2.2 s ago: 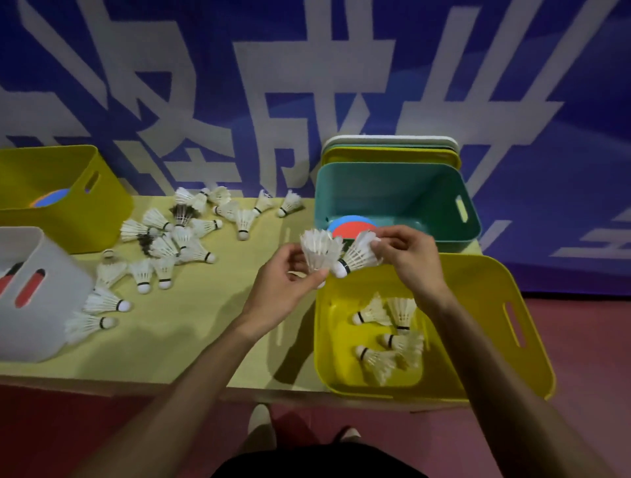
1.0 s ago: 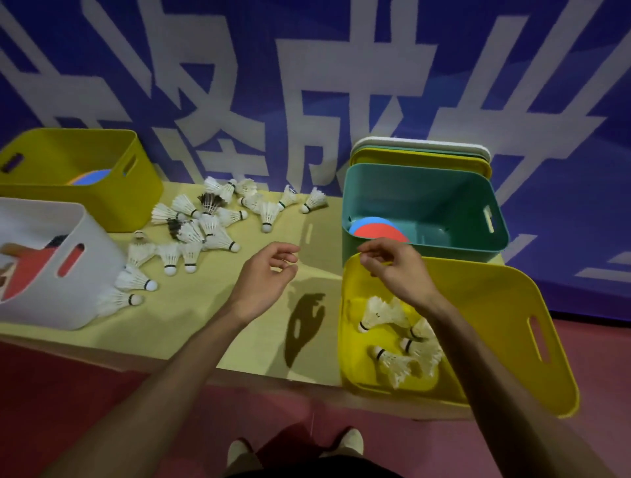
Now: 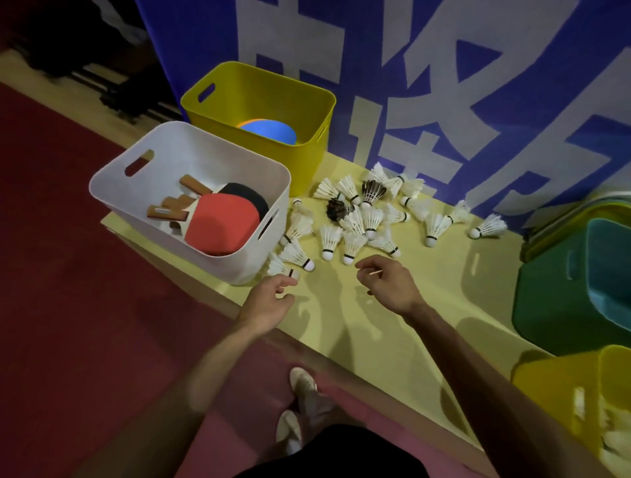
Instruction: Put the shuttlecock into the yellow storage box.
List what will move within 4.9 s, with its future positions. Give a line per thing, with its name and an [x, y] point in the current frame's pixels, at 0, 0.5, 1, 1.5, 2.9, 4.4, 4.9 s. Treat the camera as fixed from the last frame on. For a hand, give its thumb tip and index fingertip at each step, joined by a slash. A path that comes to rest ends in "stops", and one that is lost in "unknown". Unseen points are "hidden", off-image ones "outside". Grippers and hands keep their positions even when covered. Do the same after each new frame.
white shuttlecock: [279, 268] [279, 268] [282, 265] [301, 253] outside hidden hidden
white shuttlecock: [330, 240] [330, 240] [323, 234] [352, 232] outside hidden hidden
left hand: [291, 296]/[299, 283] [291, 271]/[277, 251] [282, 268]/[280, 265] [304, 272]/[300, 271] outside [297, 309]/[309, 301] [286, 289]/[298, 274]
right hand: [361, 273]/[354, 268] [324, 240]/[328, 220] [325, 237]/[324, 234] [359, 232]/[361, 226] outside [375, 307]/[366, 300] [342, 258]/[341, 242]

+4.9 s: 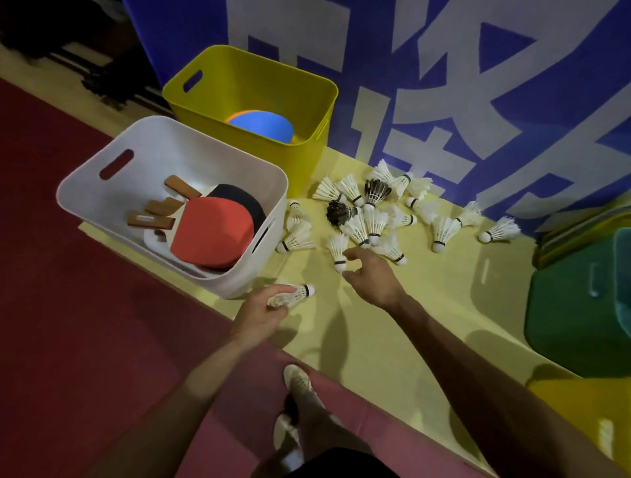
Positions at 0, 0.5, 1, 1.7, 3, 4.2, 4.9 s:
white shuttlecock: [293, 295] [301, 286] [300, 296] [400, 302] hidden hidden hidden
white shuttlecock: [338, 250] [338, 250] [358, 276] [458, 324] hidden hidden hidden
white shuttlecock: [296, 239] [296, 239] [296, 239] [296, 239] [296, 239] [296, 239] [348, 256]
white shuttlecock: [390, 249] [390, 249] [390, 249] [390, 249] [390, 249] [386, 245] [397, 269]
left hand: [284, 307]/[297, 291] [289, 292]/[297, 283] [295, 297]/[297, 291] [393, 286]/[416, 289] outside [326, 240]/[327, 231] [313, 243]/[329, 234]
right hand: [345, 272]/[343, 253] [337, 251]/[333, 235] [358, 267]/[355, 263] [475, 301]/[471, 294] outside [389, 246]/[392, 228] [405, 272]/[409, 265]

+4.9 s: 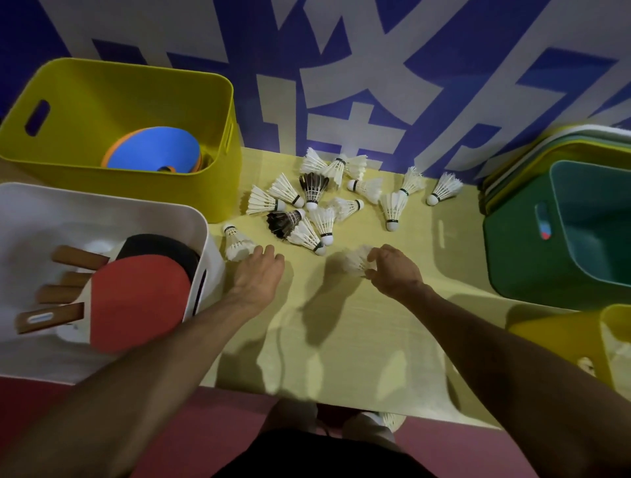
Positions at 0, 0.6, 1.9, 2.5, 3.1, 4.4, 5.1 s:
white shuttlecock: [304, 270] [369, 275] hidden hidden hidden hidden hidden
white shuttlecock: [359, 261] [391, 261] hidden hidden hidden hidden hidden
white shuttlecock: [306, 236] [306, 236] [306, 236] [306, 236] [306, 236] [313, 251] [406, 279]
white shuttlecock: [323, 224] [323, 224] [323, 224] [323, 224] [323, 224] [339, 263] [446, 277]
left hand: [263, 271]/[277, 254] [365, 271]/[373, 272] outside [560, 270]/[590, 257] [303, 233]/[313, 221] [310, 253]/[311, 234] [407, 281]/[404, 280]
right hand: [368, 267]/[370, 258] [408, 255]/[408, 255] outside outside [403, 239]/[396, 225] [350, 255]/[353, 257] [471, 266]/[473, 279]

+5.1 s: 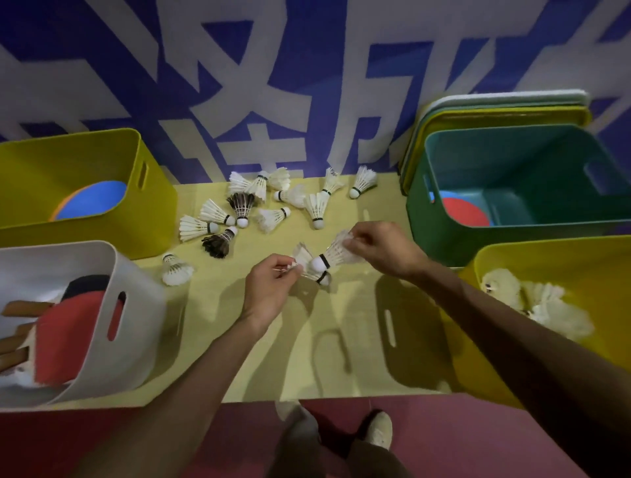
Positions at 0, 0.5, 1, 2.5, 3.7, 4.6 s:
white shuttlecock: [310, 265] [490, 256] [558, 301] hidden hidden hidden
white shuttlecock: [334, 253] [542, 246] [630, 335] hidden hidden hidden
white shuttlecock: [176, 270] [176, 270] [176, 270] [176, 270] [202, 267] [321, 246]
black shuttlecock: [218, 243] [218, 243] [218, 243] [218, 243] [251, 261] [370, 234]
left hand: [300, 265]/[298, 265] [485, 258]/[483, 253] [567, 317]/[573, 315] [233, 247]/[241, 241] [213, 273]/[209, 263] [310, 237]/[315, 226]
right hand: [345, 238]/[354, 249] [578, 224]/[573, 240] outside [285, 234]/[283, 235] [248, 254]/[245, 248] [377, 215]/[373, 215]

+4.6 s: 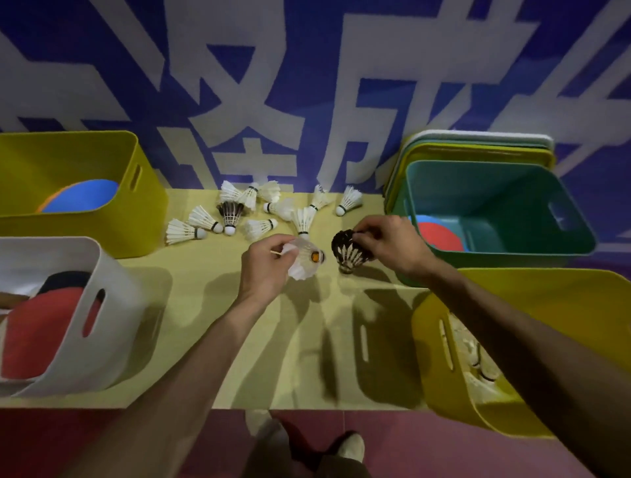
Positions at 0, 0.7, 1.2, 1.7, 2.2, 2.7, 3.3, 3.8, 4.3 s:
white shuttlecock: [302, 258] [510, 305] [531, 335] hidden hidden hidden hidden hidden hidden
black shuttlecock: [349, 250] [544, 297] [559, 400] stops
white shuttlecock: [182, 232] [182, 232] [182, 232] [182, 232] [182, 232] [182, 232] [195, 237] [244, 270] [333, 247]
white shuttlecock: [258, 229] [258, 229] [258, 229] [258, 229] [258, 229] [255, 229] [262, 238] [272, 253] [362, 226]
left hand: [292, 249]/[297, 238] [501, 291]/[509, 284] [510, 315]/[526, 313] [408, 269]/[421, 254] [237, 249]/[248, 242] [192, 238]/[193, 227] [194, 244]/[180, 228] [234, 268]/[233, 271] [325, 245]/[324, 250]
right hand: [356, 233]/[352, 233] [584, 287]/[580, 294] [591, 312]/[596, 324] [457, 245]/[453, 238] [308, 229]/[308, 227] [254, 235]/[256, 220] [251, 245]/[249, 236] [277, 241]/[276, 245] [375, 213]/[372, 224]

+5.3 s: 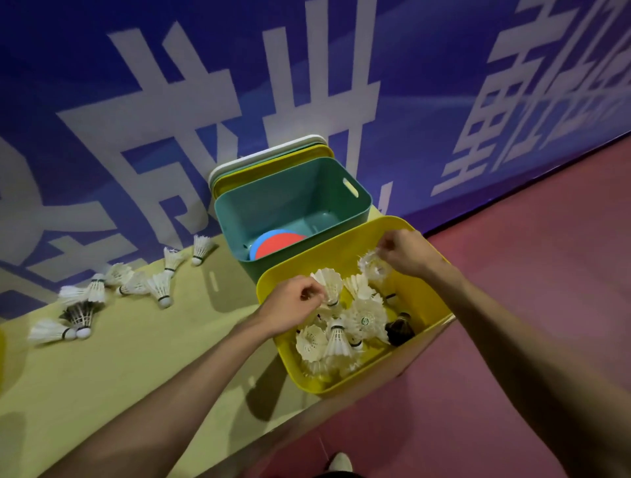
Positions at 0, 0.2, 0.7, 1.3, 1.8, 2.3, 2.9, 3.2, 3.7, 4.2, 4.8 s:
white shuttlecock: [374, 266] [387, 286] hidden hidden hidden hidden hidden hidden hidden hidden hidden
white shuttlecock: [50, 332] [50, 332] [50, 332] [50, 332] [54, 330] [77, 338] [95, 285] [157, 267] [303, 293] [317, 299] hidden
white shuttlecock: [161, 288] [161, 288] [161, 288] [161, 288] [151, 288] [158, 295] [135, 295] [199, 266] [345, 274] [352, 291] hidden
left hand: [320, 294]/[327, 295] [322, 296]/[332, 294] [203, 277]/[213, 270] [83, 319]/[93, 309] [42, 334]/[47, 317] [67, 340]/[65, 343] [82, 292]/[84, 298] [143, 271]/[143, 274] [297, 296]/[296, 296] [295, 291]/[303, 290] [168, 275]/[175, 271]
right hand: [382, 248]/[380, 253] [371, 255]/[367, 259] [244, 247]/[242, 252] [132, 288]/[134, 282] [144, 298]/[137, 275] [148, 290]/[155, 283] [134, 279]/[144, 282] [199, 253]/[209, 257] [343, 250]/[354, 258] [342, 258]/[346, 261] [201, 255]/[203, 261]

